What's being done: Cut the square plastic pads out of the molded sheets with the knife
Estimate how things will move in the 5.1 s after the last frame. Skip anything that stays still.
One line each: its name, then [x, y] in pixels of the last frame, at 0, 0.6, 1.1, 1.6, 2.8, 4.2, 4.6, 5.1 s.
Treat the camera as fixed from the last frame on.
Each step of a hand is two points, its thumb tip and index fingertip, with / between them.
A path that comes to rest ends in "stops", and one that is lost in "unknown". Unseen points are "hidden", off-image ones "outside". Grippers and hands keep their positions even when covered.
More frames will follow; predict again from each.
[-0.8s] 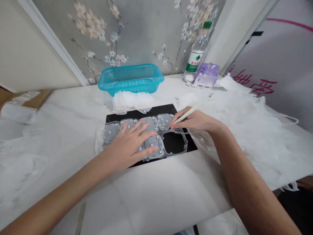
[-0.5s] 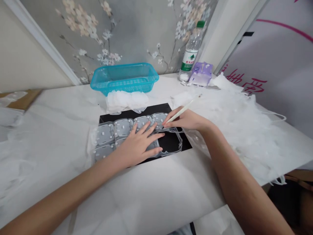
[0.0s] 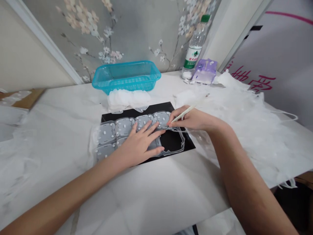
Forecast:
pale green craft knife: [186, 112] [183, 110] [181, 110] [186, 111] [190, 113] [136, 150] [133, 160] [160, 146]
right hand: [171, 125]/[170, 127] [168, 125]/[168, 125] [164, 126]/[164, 127] [169, 125]/[168, 127] [156, 121]/[158, 116] [111, 174]/[114, 175] [108, 177]/[109, 180] [135, 165]/[139, 164]

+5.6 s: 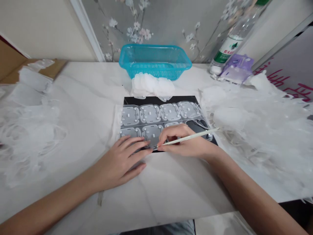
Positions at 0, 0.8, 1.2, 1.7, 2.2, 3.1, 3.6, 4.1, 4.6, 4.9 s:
pale green craft knife: [188, 138] [200, 132] [186, 137] [187, 136] [188, 144] [220, 135] [224, 136] [241, 135] [233, 128] [227, 131]
left hand: [142, 164]/[152, 153] [142, 163]/[152, 156] [142, 163]/[156, 154] [143, 162]/[156, 155] [143, 162]/[157, 153] [162, 162]/[168, 144] [164, 162]/[172, 144] [167, 164]/[173, 146] [172, 163]/[179, 146] [172, 163]/[178, 148]
right hand: [160, 148]/[160, 149] [170, 146]/[172, 148] [160, 149]/[161, 151] [158, 148]/[160, 150] [161, 149]/[159, 153] [183, 139]/[188, 139] [185, 143]/[187, 144] [197, 142]/[200, 146] [195, 142]/[196, 140] [189, 143]/[191, 142]

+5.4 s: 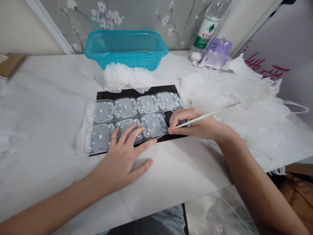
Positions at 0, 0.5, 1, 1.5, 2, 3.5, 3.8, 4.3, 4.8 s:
pale green craft knife: [203, 117] [213, 100] [194, 107] [172, 114] stops
translucent molded plastic sheet: [136, 117] [136, 117] [137, 122] [132, 127] [132, 127] [128, 128] stops
translucent square plastic pad: [103, 111] [103, 111] [103, 111] [100, 117] [100, 116] [95, 119] [96, 116] [103, 115] [94, 119]
left hand: [148, 159]/[155, 142] [145, 160]/[151, 147] [90, 132]/[80, 124] [85, 134]/[80, 122] [80, 130]/[75, 123] [75, 133]/[68, 131] [75, 134]/[68, 130] [88, 138]/[75, 134] [75, 128]/[77, 124]
right hand: [170, 133]/[173, 134] [190, 109]/[203, 114] [167, 102]/[174, 104] [96, 128]/[98, 125] [96, 127]/[102, 128] [90, 132]/[89, 126] [91, 130]/[83, 125] [93, 119]/[94, 119] [86, 126]/[89, 122]

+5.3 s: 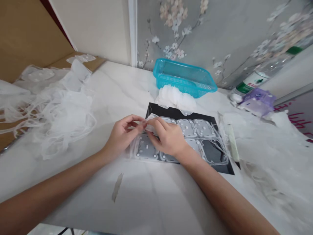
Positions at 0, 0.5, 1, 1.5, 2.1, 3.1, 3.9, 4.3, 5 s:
translucent molded plastic sheet: [176, 139] [177, 139] [176, 139] [173, 142] [170, 142] [162, 137] [158, 142] [157, 143] [154, 144]
translucent square plastic pad: [151, 119] [149, 119] [166, 114] [160, 122] [173, 126] hidden hidden hidden hidden
translucent square plastic pad: [167, 121] [167, 121] [167, 121] [167, 121] [167, 121] [167, 121] [149, 123] [154, 122] [250, 89]
translucent square plastic pad: [186, 127] [186, 127] [186, 127] [186, 127] [186, 127] [186, 127] hidden hidden [159, 127]
translucent square plastic pad: [204, 129] [204, 129] [204, 129] [204, 129] [204, 129] [204, 129] [204, 129] [189, 126] [170, 122]
left hand: [147, 124]/[146, 123] [146, 125]/[143, 118] [140, 123]/[133, 118] [147, 124]/[144, 129] [133, 120]/[131, 124] [139, 120]/[129, 121] [152, 134]/[148, 119] [153, 134]/[149, 122] [146, 137]/[150, 126]
right hand: [150, 129]/[146, 124] [148, 127]/[150, 128] [175, 108]/[174, 112] [155, 128]/[158, 119] [176, 120]/[180, 124] unknown

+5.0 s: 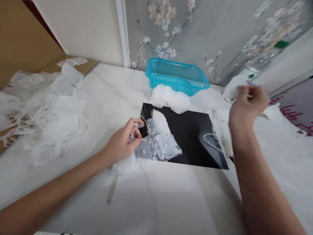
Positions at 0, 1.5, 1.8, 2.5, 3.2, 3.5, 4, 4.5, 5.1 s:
translucent molded plastic sheet: [148, 144] [141, 149] [132, 154] [137, 148] [134, 148] [135, 147] [139, 149] [137, 155] [136, 158]
translucent square plastic pad: [152, 127] [146, 130] [146, 129] [143, 121] [139, 124] [138, 125] [200, 96] [232, 85] hidden
translucent square plastic pad: [161, 122] hidden hidden hidden hidden hidden hidden [156, 133] [161, 145]
left hand: [139, 138]/[143, 127] [145, 141]/[136, 140] unknown
right hand: [202, 91]/[198, 93] [153, 136]/[154, 135] [151, 138]/[151, 132] [146, 132]/[143, 131] [146, 131]/[143, 128] [143, 134]/[142, 132] [204, 91]/[207, 92] [236, 84]/[231, 81] [161, 138]/[169, 135]

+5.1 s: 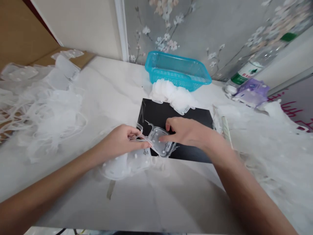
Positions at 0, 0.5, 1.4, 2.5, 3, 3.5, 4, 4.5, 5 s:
translucent molded plastic sheet: [136, 155] [133, 147] [130, 147] [132, 146] [132, 146] [132, 147] [131, 148] [130, 150] [130, 151]
translucent square plastic pad: [161, 141] [153, 127] [147, 120] [142, 118] [142, 123] [140, 121] [151, 118] [147, 122] hidden
left hand: [149, 146]/[145, 145] [145, 130]/[148, 132] [146, 130]/[145, 129] [145, 130]/[141, 133] [147, 127]/[147, 129] [147, 131]/[143, 131] [146, 133]/[142, 136] [142, 123]/[136, 137] [145, 132]/[139, 140]
right hand: [162, 134]/[169, 131] [156, 118]/[158, 111] [149, 128]/[147, 121] [147, 127]/[144, 125] [146, 129]/[144, 131] [148, 129]/[144, 129] [161, 113]/[158, 116] [148, 119]/[147, 121] unknown

